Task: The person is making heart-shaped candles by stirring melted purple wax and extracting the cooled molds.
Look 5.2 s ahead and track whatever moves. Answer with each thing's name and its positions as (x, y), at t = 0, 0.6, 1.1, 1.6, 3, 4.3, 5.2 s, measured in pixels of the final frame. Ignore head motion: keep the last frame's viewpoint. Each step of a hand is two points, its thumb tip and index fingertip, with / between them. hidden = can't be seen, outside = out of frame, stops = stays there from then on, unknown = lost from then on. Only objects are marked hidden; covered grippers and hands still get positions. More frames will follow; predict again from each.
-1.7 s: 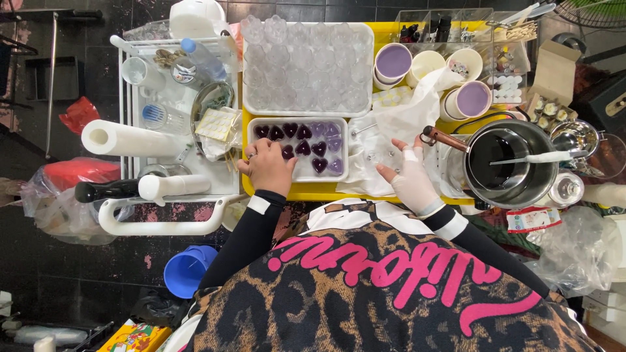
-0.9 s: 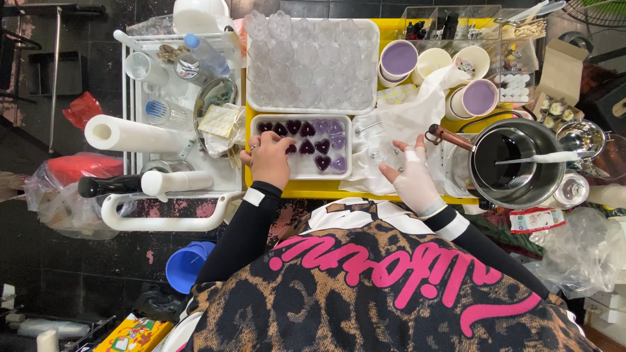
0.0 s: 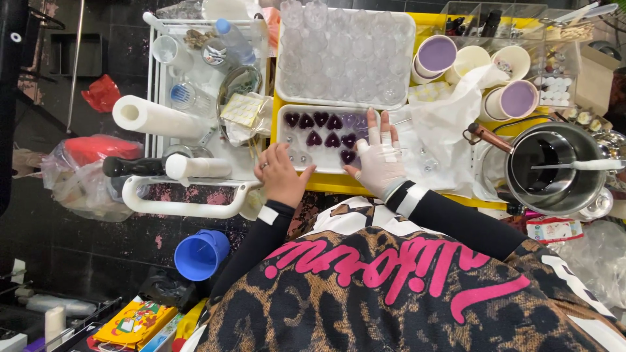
dark purple heart candle: (347, 155) (347, 155) (347, 155) (347, 155) hidden (336, 164) (298, 155)
small wicks with metal tabs: (297, 158) (307, 159) (307, 158) (302, 155) (374, 158) hidden hidden
left hand: (313, 168)/(284, 144) (309, 160)/(299, 140) (306, 161)/(305, 147) (302, 158)/(299, 147) (369, 165)/(368, 155) (331, 169)/(323, 157) (286, 161)/(289, 148)
right hand: (347, 169)/(360, 150) (361, 170)/(374, 145) (365, 170)/(376, 148) (368, 172)/(379, 150) (401, 189)/(414, 167) stops

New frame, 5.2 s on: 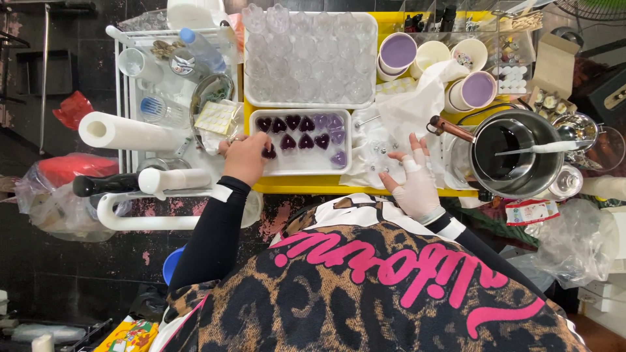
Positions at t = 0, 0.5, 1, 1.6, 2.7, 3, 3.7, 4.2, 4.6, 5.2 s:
dark purple heart candle: (269, 152) (284, 145) stops
left hand: (263, 160)/(264, 146) (263, 160)/(263, 146) (265, 146)/(259, 132) (283, 163)/(267, 154) (293, 159)/(265, 133) (294, 152)/(265, 130) (314, 152)/(286, 120) (324, 152)/(300, 120) (324, 154)/(299, 119) (330, 146)/(304, 111)

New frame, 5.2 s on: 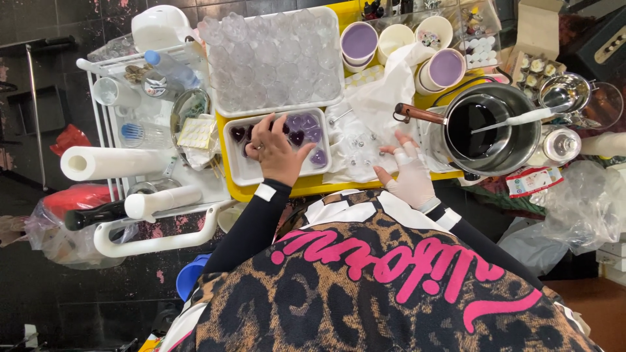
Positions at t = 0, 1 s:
left hand: (316, 147)/(282, 117) (337, 179)/(323, 162)
right hand: (376, 170)/(383, 151) (360, 173)/(362, 162)

